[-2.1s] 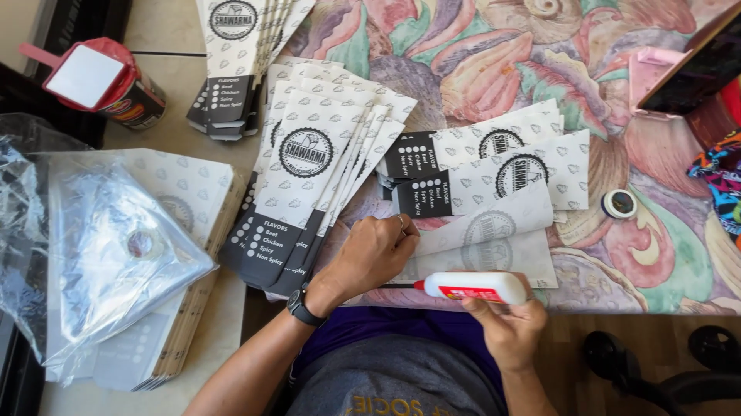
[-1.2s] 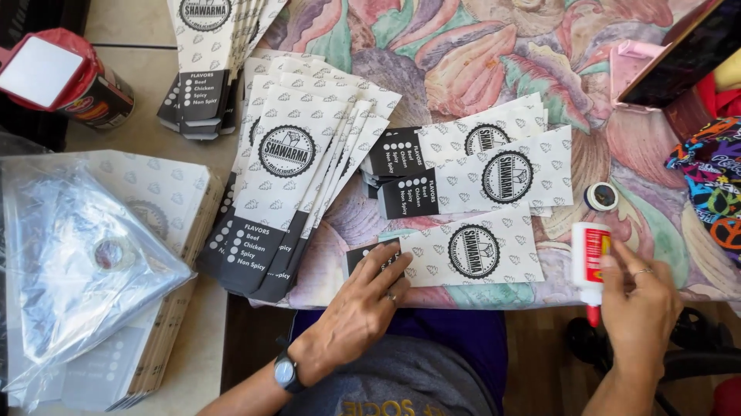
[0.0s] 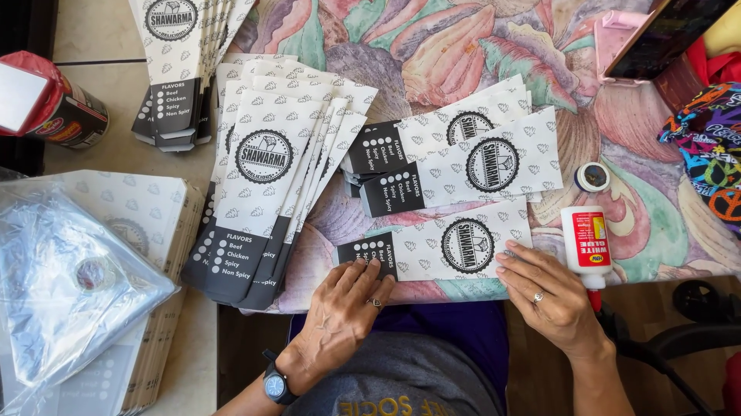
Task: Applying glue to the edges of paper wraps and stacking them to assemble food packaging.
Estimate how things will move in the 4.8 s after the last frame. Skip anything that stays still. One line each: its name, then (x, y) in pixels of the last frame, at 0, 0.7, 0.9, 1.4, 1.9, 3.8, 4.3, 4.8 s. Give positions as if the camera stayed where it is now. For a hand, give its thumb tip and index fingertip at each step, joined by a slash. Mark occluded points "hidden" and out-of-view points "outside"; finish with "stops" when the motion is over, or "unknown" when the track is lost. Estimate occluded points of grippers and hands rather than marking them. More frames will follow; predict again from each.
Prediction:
white glue bottle with red nozzle: (587, 243) (587, 243) (587, 243) (587, 243) (587, 243) (581, 240) (583, 236) (570, 248)
black and white shawarma wrap: (442, 248) (439, 246) (436, 245) (439, 250) (437, 246) (442, 136) stops
black and white shawarma wrap: (256, 185) (256, 185) (256, 185) (256, 185) (256, 185) (256, 185) (256, 185) (421, 244)
left hand: (376, 289)/(390, 277) (377, 289)/(393, 278) (402, 274)/(398, 278) (372, 276)/(355, 238) (351, 279)/(335, 240) unknown
right hand: (502, 273)/(496, 270) (429, 282)/(455, 272) (426, 276)/(432, 236) (446, 282)/(462, 212) (422, 326)/(454, 245) (583, 248)/(610, 232) (575, 239)/(607, 229) (568, 255)/(591, 248)

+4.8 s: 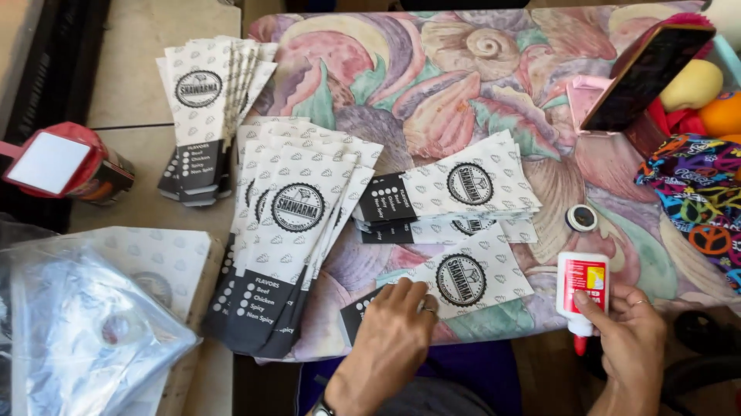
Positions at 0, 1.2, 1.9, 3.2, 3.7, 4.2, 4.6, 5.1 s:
white glue bottle with red nozzle: (582, 289) (581, 296) (491, 311) (588, 281) stops
black and white shawarma wrap: (440, 289) (440, 284) (445, 283) (431, 292) (428, 292) stops
left hand: (429, 310)/(433, 304) (413, 287)/(402, 300) (404, 279)/(394, 293) (370, 337)/(380, 323) (366, 335)/(376, 320) (371, 337)/(377, 324) (373, 340)/(390, 319) (390, 328)/(384, 326)
right hand: (581, 295)/(601, 287) (580, 304)/(609, 295) (494, 319)/(512, 300) (507, 304)/(501, 298) (482, 317)/(476, 311) (482, 313)/(480, 311) (449, 339)/(443, 310) (428, 317)/(428, 266)

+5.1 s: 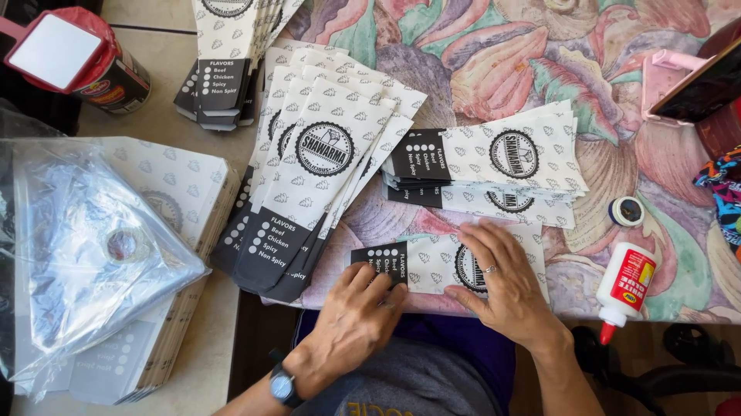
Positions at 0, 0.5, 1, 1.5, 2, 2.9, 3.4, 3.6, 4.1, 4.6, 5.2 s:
white glue bottle with red nozzle: (628, 281) (628, 281) (628, 281) (628, 281) (628, 281) (628, 281) (622, 283) (644, 296) (583, 308) (634, 310) (464, 296)
black and white shawarma wrap: (449, 265) (449, 265) (450, 267) (454, 267) (455, 267) (495, 172) stops
black and white shawarma wrap: (311, 177) (311, 177) (311, 177) (311, 177) (311, 177) (477, 254) (473, 264) (473, 263) (474, 265) (478, 258) (479, 252)
left hand: (410, 295)/(403, 292) (396, 286)/(406, 269) (370, 277)/(354, 241) (370, 277)/(352, 241) (396, 293)/(396, 246) (291, 201)/(255, 165) (429, 294)/(430, 261) (425, 290)/(427, 267) (418, 263)/(400, 275) (414, 258)/(393, 272) (412, 250)/(398, 257)
right hand: (448, 290)/(459, 238) (451, 292)/(460, 232) (441, 314)/(486, 232) (489, 300)/(536, 241) (540, 315)/(574, 276) (507, 290)/(498, 276) (599, 289)/(666, 271) (635, 299)/(653, 285) (582, 314)/(619, 306) (630, 317)/(669, 317) (462, 309)/(482, 285)

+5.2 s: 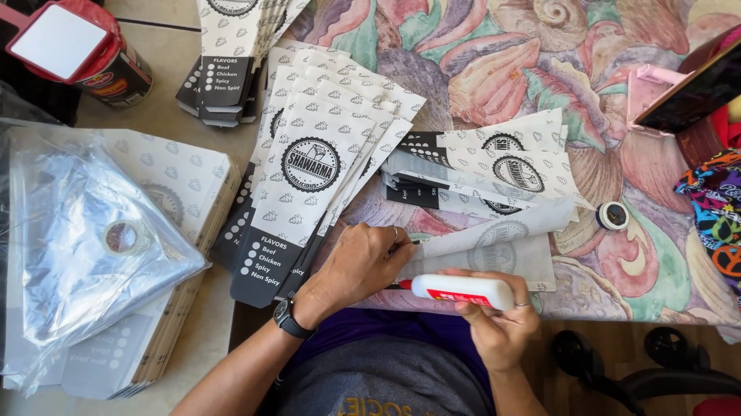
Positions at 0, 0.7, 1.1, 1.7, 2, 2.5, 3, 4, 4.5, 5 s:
white glue bottle with red nozzle: (461, 291) (649, 293) (629, 291) (629, 291) (629, 291) (629, 291) (629, 291) (624, 279) (625, 304) (580, 309)
black and white shawarma wrap: (490, 172) (490, 172) (490, 172) (490, 172) (490, 172) (492, 177) (513, 221) (467, 260) (470, 261) (473, 261)
black and white shawarma wrap: (475, 250) (474, 257) (472, 260) (467, 260) (466, 267) (467, 290) (462, 285) (484, 157) stops
black and white shawarma wrap: (299, 192) (299, 192) (299, 192) (299, 192) (299, 192) (299, 192) (299, 192) (323, 161) (329, 164) (329, 164)
left hand: (411, 247)/(396, 254) (418, 277)/(412, 260) (431, 311)/(441, 270) (414, 318)/(391, 247) (435, 307)/(447, 273) (441, 324)/(439, 307) (431, 325)/(448, 299) (299, 194)/(305, 155) (417, 281)/(435, 269) (433, 261)/(424, 262)
right hand: (460, 304)/(479, 281) (663, 285)/(692, 288) (508, 305)/(518, 277) (484, 317)/(534, 266) (511, 315)/(538, 279) (511, 212)/(524, 180) (536, 248)/(526, 229) (588, 278)/(607, 262) (640, 304)/(645, 296) (584, 317)/(623, 313)

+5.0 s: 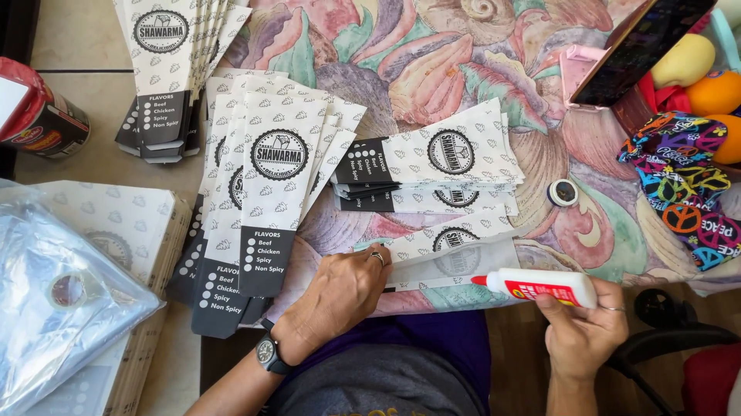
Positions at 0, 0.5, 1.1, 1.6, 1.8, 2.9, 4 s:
white glue bottle with red nozzle: (542, 288) (595, 286) (442, 290) (444, 278) (568, 265) (579, 261) (579, 261)
black and white shawarma wrap: (433, 257) (437, 260) (439, 246) (436, 252) (433, 257) (425, 257) (437, 189)
black and white shawarma wrap: (274, 183) (274, 183) (274, 183) (274, 183) (274, 183) (274, 183) (331, 193)
left hand: (387, 263)/(380, 266) (381, 261)/(371, 270) (380, 253)/(368, 257) (386, 261)/(369, 267) (396, 293)/(389, 263) (401, 330)/(402, 272) (266, 224)/(251, 237)
right hand: (545, 294)/(580, 285) (595, 291)/(633, 287) (445, 300)/(468, 281) (462, 290)/(486, 264) (582, 259)/(605, 244) (441, 308)/(495, 258) (499, 203)/(497, 197)

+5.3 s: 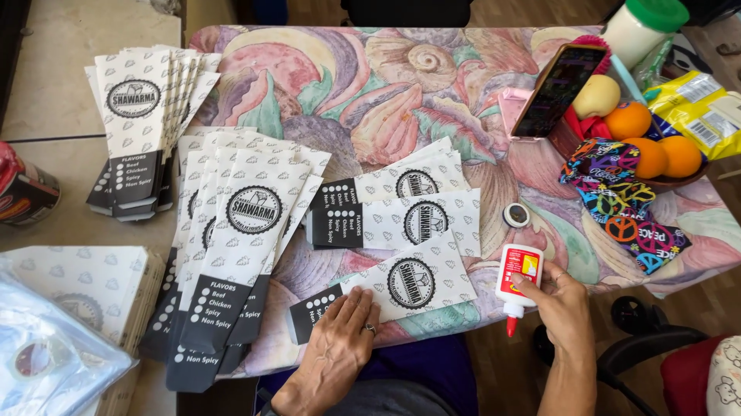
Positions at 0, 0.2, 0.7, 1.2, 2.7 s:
white glue bottle with red nozzle: (519, 277) (532, 278) (508, 304) (516, 300) (523, 267)
left hand: (366, 323)/(377, 304) (366, 320)/(378, 303) (352, 302)/(357, 318) (365, 289)/(355, 301) (388, 339)/(386, 301)
right hand: (514, 276)/(524, 264) (533, 286)/(556, 251) (511, 308)/(536, 290) (515, 304)/(542, 290) (439, 317)/(435, 293)

